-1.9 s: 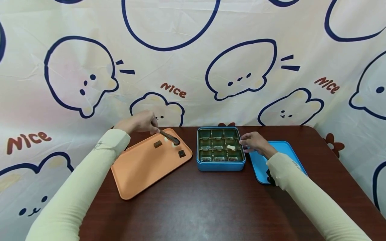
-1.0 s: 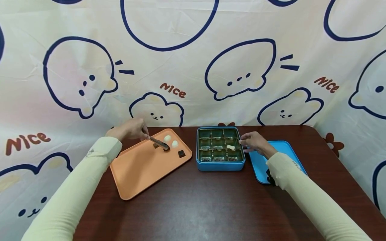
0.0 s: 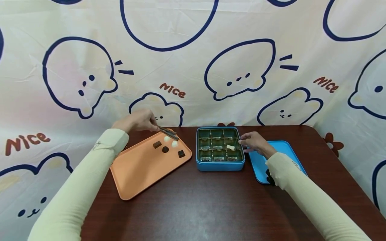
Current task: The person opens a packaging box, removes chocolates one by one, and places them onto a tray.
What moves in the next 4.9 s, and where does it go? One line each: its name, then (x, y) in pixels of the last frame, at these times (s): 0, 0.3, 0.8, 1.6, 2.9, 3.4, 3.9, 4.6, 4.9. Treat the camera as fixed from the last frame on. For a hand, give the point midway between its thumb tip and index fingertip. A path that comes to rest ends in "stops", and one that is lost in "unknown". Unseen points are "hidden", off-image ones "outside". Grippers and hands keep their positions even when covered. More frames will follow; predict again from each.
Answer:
metal tongs: (168, 132) (180, 128) (200, 128) (220, 135) (225, 139) stops
left hand: (153, 131) (166, 127) (186, 127) (206, 131) (215, 136) stops

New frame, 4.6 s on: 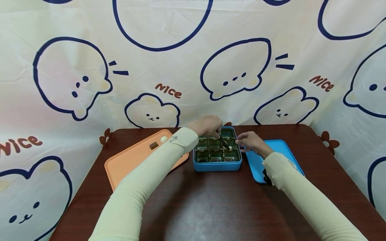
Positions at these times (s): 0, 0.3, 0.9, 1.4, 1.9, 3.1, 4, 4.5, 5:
metal tongs: (224, 141) (223, 140) (222, 136) (212, 129) (196, 127) (168, 139) (159, 150) (160, 151) (165, 139)
white rectangular chocolate: (230, 147) (229, 147) (227, 142) (218, 135) (203, 134) (175, 146) (167, 157) stops
left hand: (215, 138) (214, 137) (209, 131) (198, 126) (181, 124) (153, 137) (146, 147) (146, 148) (151, 137)

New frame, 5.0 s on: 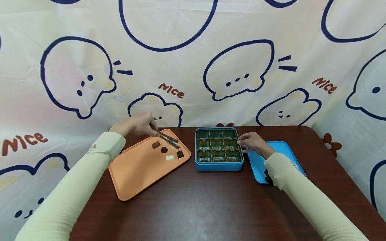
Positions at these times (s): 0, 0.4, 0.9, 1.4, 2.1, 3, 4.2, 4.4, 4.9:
metal tongs: (168, 139) (182, 138) (192, 143) (197, 150) (199, 152) (200, 152) (199, 149) (198, 147) (197, 141)
left hand: (154, 136) (168, 135) (179, 140) (183, 144) (187, 148) (189, 148) (186, 144) (186, 142) (184, 137)

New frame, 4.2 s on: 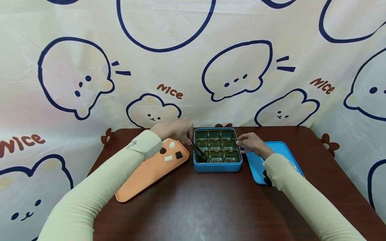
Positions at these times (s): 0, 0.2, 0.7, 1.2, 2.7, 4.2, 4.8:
metal tongs: (198, 149) (197, 147) (195, 142) (191, 134) (147, 133) (135, 145) (150, 128)
oval dark chocolate: (204, 157) (204, 155) (203, 151) (200, 143) (156, 139) (144, 152) (145, 152)
left hand: (185, 144) (185, 143) (183, 138) (176, 131) (131, 131) (121, 143) (133, 128)

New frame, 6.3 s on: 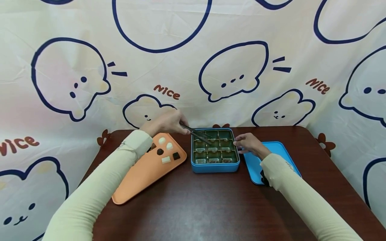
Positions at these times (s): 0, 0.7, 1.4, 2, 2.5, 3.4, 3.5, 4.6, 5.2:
metal tongs: (198, 135) (205, 146) (207, 150) (209, 152) (209, 151) (209, 151) (209, 152) (205, 141) (186, 136)
brown rectangular chocolate: hidden hidden hidden hidden hidden hidden hidden (213, 150) (194, 143)
left hand: (185, 133) (194, 144) (195, 148) (200, 148) (198, 149) (199, 149) (199, 148) (192, 138) (171, 132)

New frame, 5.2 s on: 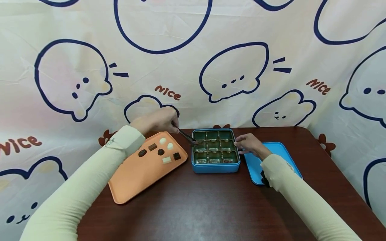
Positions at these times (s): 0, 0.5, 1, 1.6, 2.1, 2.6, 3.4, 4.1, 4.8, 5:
metal tongs: (186, 136) (169, 139) (157, 145) (145, 149) (144, 151) (150, 140) (195, 137) (211, 144) (218, 147) (219, 148)
brown rectangular chocolate: (194, 143) (177, 145) (164, 151) (153, 156) (151, 157) (152, 158) (152, 158) hidden hidden hidden
left hand: (171, 133) (155, 136) (142, 142) (130, 147) (129, 149) (134, 139) (180, 136) (199, 142) (205, 143) (207, 144)

